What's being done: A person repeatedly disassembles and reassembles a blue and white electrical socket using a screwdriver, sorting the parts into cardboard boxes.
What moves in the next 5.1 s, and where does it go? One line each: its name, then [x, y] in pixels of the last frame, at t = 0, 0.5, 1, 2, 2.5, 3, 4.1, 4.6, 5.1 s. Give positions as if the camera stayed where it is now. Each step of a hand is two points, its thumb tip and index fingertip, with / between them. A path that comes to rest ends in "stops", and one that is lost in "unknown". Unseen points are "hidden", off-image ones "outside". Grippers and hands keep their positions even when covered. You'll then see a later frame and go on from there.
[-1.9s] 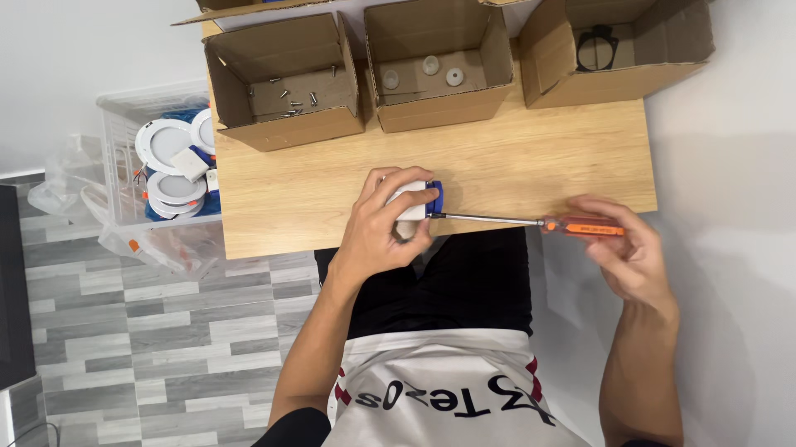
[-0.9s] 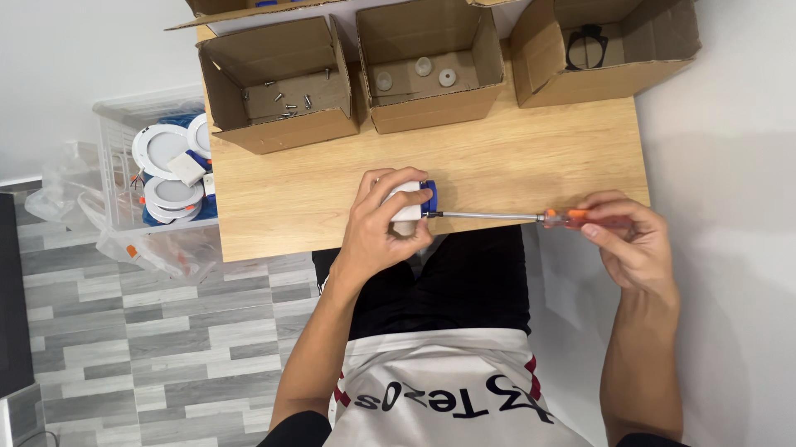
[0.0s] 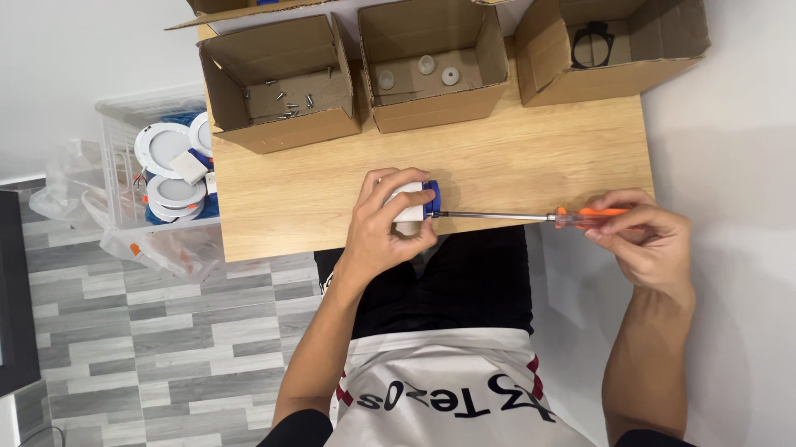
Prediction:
orange-handled screwdriver: [545, 217] [546, 218] [555, 218] [585, 187] [552, 206] [545, 214] [537, 204] stops
white socket housing: [407, 202] [405, 203] [406, 207] [402, 201] [409, 178] [410, 186] stops
blue socket with flip lid and black back: [432, 199] [431, 198] [429, 198] [432, 199] [432, 174] [434, 183] stops
left hand: [427, 213]/[431, 198] [427, 212]/[426, 211] [438, 210]/[430, 219] [415, 204]/[399, 160] [439, 197]/[430, 166] [435, 206]/[431, 187] [434, 206]/[432, 188] [432, 205]/[431, 192] [427, 205]/[430, 193]
right hand: [591, 235]/[603, 235] [600, 225]/[607, 213] [610, 234]/[623, 236] [646, 210]/[651, 199] [621, 211]/[616, 207] [609, 217]/[606, 213] [581, 219]/[590, 210] [586, 209]/[579, 201] [585, 204]/[572, 188]

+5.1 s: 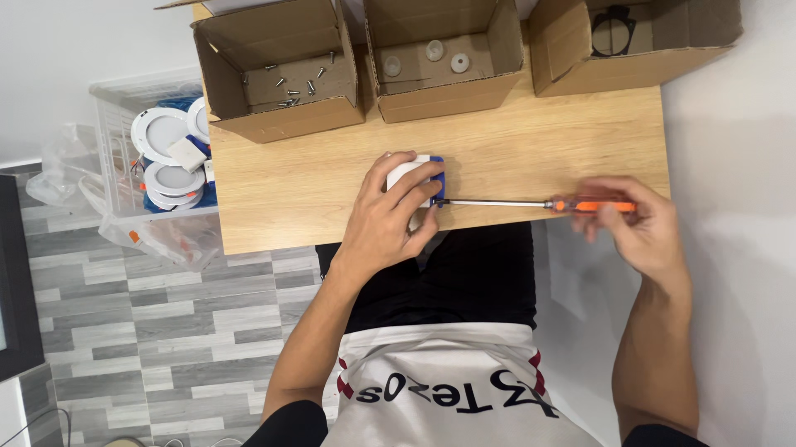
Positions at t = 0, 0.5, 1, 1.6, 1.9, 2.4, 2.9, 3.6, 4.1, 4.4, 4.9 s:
orange-handled screwdriver: [542, 204] [545, 201] [545, 204] [545, 204] [548, 202] [551, 203] [552, 204] [557, 199] [561, 202] [562, 207] [577, 162]
right hand: [597, 202]/[583, 185] [589, 214]/[602, 214] [592, 209]/[597, 195] [591, 206]/[594, 195] [588, 217]/[609, 196] [595, 219]/[615, 206] [600, 206]/[607, 196] [606, 214]/[623, 210] [610, 206]/[619, 193] [616, 230]/[630, 240] [616, 184]/[639, 188]

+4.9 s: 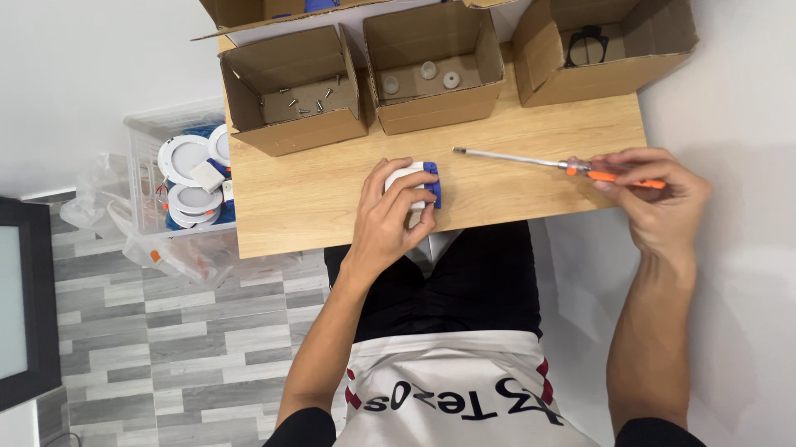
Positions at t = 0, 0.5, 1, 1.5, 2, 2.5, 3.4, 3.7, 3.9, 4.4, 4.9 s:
orange-handled screwdriver: [560, 165] [527, 164] stops
white socket housing: [405, 186] [403, 188] [403, 188] [402, 189] [391, 183] [364, 178] stops
blue socket with flip lid and black back: [433, 185] [430, 186] [430, 186] [431, 186] [432, 189] [438, 190] [449, 194] [448, 189] [451, 193] [447, 197] [453, 206]
black gasket ring: hidden hidden hidden hidden hidden hidden [444, 197] [434, 166] [521, 91] [575, 51] [575, 51]
left hand: [427, 201]/[429, 201] [420, 187]/[413, 185] [312, 80]/[280, 103] [415, 180]/[399, 170] [390, 168]/[400, 159] [430, 173]/[434, 160] [439, 173]/[448, 179] [434, 148]/[438, 154] [537, 71]/[537, 75] [573, 90]/[548, 88] [454, 229]/[425, 181]
right hand: [595, 183]/[617, 184] [563, 183]/[571, 165] [554, 184]/[565, 167] [443, 225]/[449, 158] [429, 216]/[431, 159] [438, 210]/[445, 158] [435, 222]/[460, 168] [435, 218]/[460, 163] [437, 214]/[458, 157] [438, 218]/[460, 163] [431, 238]/[475, 194]

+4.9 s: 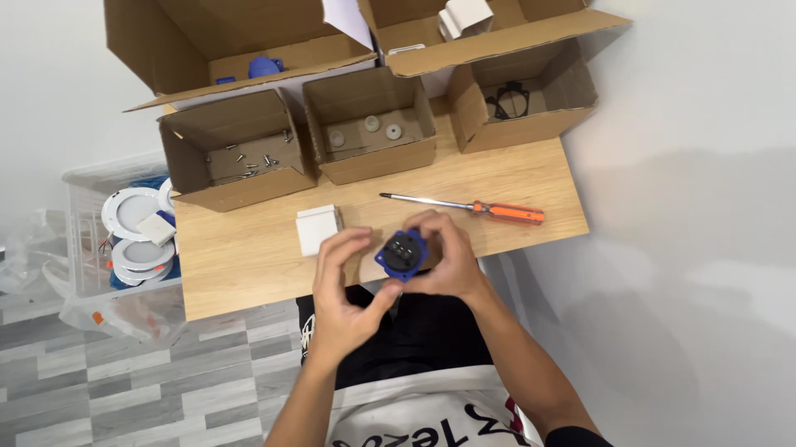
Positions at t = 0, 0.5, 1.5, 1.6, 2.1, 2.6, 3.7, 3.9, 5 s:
orange-handled screwdriver: [465, 206] [465, 206] [462, 285] [439, 309] [422, 316] [419, 318] [417, 312] [415, 316] [407, 316]
blue socket with flip lid and black back: [403, 253] [363, 281] [335, 271] [335, 261] [349, 254] [355, 252] [357, 252] [358, 252] [350, 255]
left hand: [401, 281]/[369, 236] [360, 298]/[336, 277] [307, 267]/[332, 239] [308, 257]/[330, 227] [324, 252]/[349, 232] [335, 245]/[354, 237] [339, 248]/[356, 238] [340, 248]/[357, 239] [331, 248]/[348, 238]
right hand: [384, 287]/[423, 241] [401, 281]/[421, 250] [466, 314]/[464, 275] [442, 344]/[438, 301] [425, 341]/[415, 304] [427, 348]/[416, 303] [420, 346]/[413, 306] [418, 348]/[410, 307] [414, 349]/[402, 311]

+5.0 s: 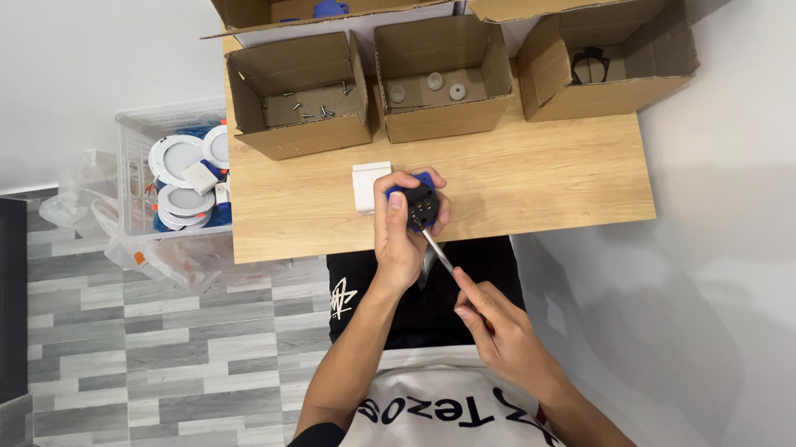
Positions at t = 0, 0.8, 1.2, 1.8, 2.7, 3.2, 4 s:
orange-handled screwdriver: [458, 279] [477, 314] [458, 305] [462, 306] [549, 227] [551, 217] [454, 174]
blue socket with flip lid and black back: [419, 205] [426, 231] [416, 231] [426, 234] [489, 161] [444, 165] [432, 188]
left hand: [399, 196]/[416, 188] [399, 221]/[421, 213] [391, 226]/[413, 215] [403, 230]/[421, 217] [511, 195]/[468, 124] [417, 165]/[444, 131] [411, 170]/[448, 152]
right hand: [463, 311]/[457, 272] [492, 344]/[482, 296] [466, 339]/[456, 294] [465, 341]/[463, 298] [541, 251]/[537, 230] [522, 237]/[528, 226] [423, 200]/[437, 157]

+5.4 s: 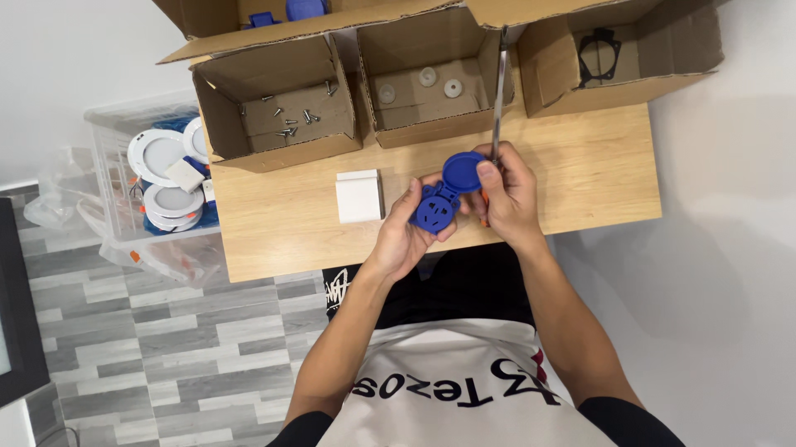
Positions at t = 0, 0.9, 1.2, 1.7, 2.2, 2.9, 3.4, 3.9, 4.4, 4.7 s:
orange-handled screwdriver: [496, 134] [498, 178] [498, 185] [495, 189] [495, 192] [492, 182] [508, 154] [517, 156] [512, 167] [510, 185]
blue socket with flip lid and black back: [439, 206] [439, 215] [439, 215] [436, 215] [437, 216] [432, 209] [446, 205] [450, 199] [456, 219] [411, 202]
left hand: [417, 178]/[459, 171] [417, 181]/[461, 184] [416, 180]/[458, 185] [409, 181]/[455, 187] [408, 181]/[455, 186] [413, 199]/[441, 168] [468, 234]/[443, 175] [462, 217]/[449, 169] [473, 239]/[452, 206] [418, 213]/[421, 203]
right hand: [485, 162]/[469, 162] [480, 209]/[463, 179] [475, 214]/[463, 181] [464, 225]/[462, 182] [445, 236]/[462, 184] [446, 241]/[460, 182] [461, 197]/[466, 174] [474, 184]/[468, 168] [511, 193]/[469, 173] [506, 190]/[484, 174]

